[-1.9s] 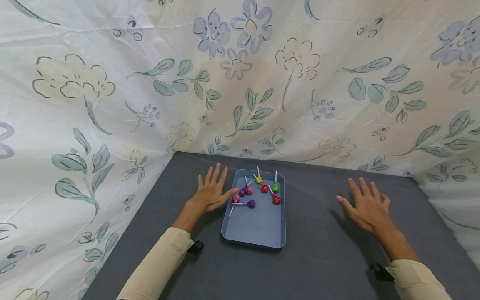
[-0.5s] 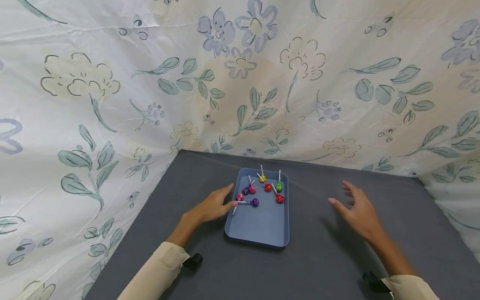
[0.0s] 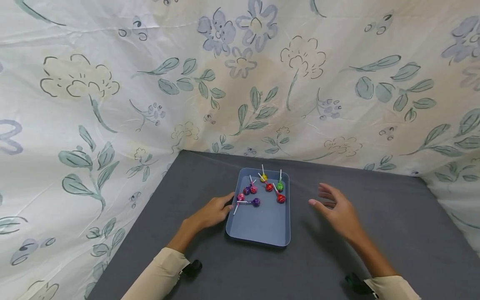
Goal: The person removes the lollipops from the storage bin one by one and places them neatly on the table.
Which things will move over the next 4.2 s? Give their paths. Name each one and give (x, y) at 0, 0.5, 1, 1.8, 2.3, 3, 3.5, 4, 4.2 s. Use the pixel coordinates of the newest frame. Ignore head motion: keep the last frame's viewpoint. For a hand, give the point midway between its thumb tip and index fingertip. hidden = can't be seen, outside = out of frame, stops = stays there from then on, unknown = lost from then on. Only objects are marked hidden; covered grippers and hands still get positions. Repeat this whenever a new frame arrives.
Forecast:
right hand: (318, 193) (302, 195) (288, 194) (272, 191) (265, 192) (259, 196) (256, 197) stops

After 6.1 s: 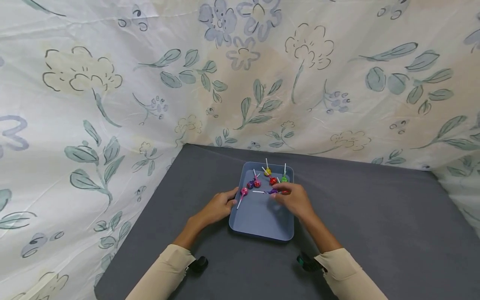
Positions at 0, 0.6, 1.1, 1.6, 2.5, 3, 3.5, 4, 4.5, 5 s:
purple lollipop: (271, 192) (284, 195) (298, 197) (311, 198) (329, 200) (334, 200) (340, 203) stops
right hand: (274, 191) (287, 195) (299, 197) (311, 199) (330, 200) (336, 201) (343, 203) (345, 204) (346, 203) (347, 196)

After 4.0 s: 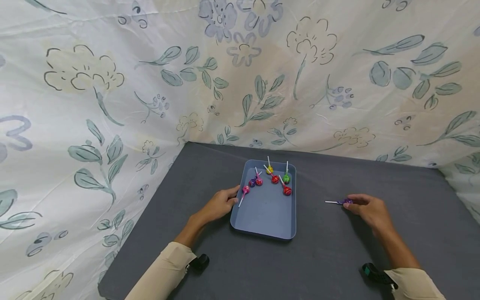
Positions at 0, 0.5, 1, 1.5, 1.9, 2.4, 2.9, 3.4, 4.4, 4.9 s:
right hand: (348, 202) (350, 201) (350, 194) (342, 190) (333, 187) (317, 185) (302, 186) (290, 187) (274, 187) (269, 186)

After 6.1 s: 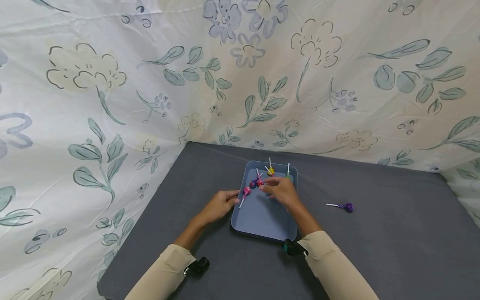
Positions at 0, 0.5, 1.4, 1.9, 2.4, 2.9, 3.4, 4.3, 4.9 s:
pink lollipop: (246, 193) (246, 193) (246, 193) (246, 193) (247, 192) (247, 191) (250, 190) (259, 192) (269, 193)
right hand: (264, 185) (258, 184) (250, 186) (249, 187) (248, 189) (248, 188) (252, 187) (261, 190) (271, 191)

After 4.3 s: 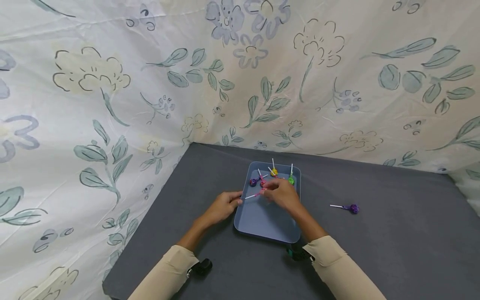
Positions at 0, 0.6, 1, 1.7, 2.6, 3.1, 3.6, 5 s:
pink lollipop: (262, 193) (272, 193) (279, 193) (300, 196) (322, 206) (329, 212) (336, 217) (357, 224)
right hand: (264, 191) (274, 192) (282, 192) (301, 194) (323, 203) (330, 209) (338, 214) (361, 222)

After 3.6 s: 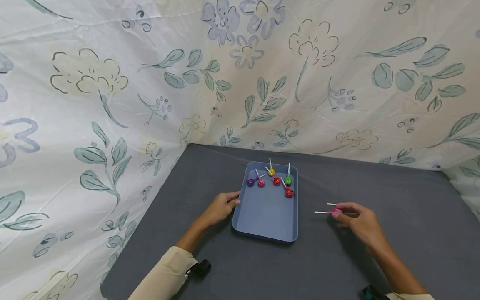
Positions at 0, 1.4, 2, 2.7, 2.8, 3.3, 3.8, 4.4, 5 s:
pink lollipop: (335, 212) (355, 218) (357, 224) (347, 230) stops
right hand: (336, 211) (358, 218) (358, 217) (358, 214) (356, 212) (340, 204) (324, 196) (309, 194) (297, 190)

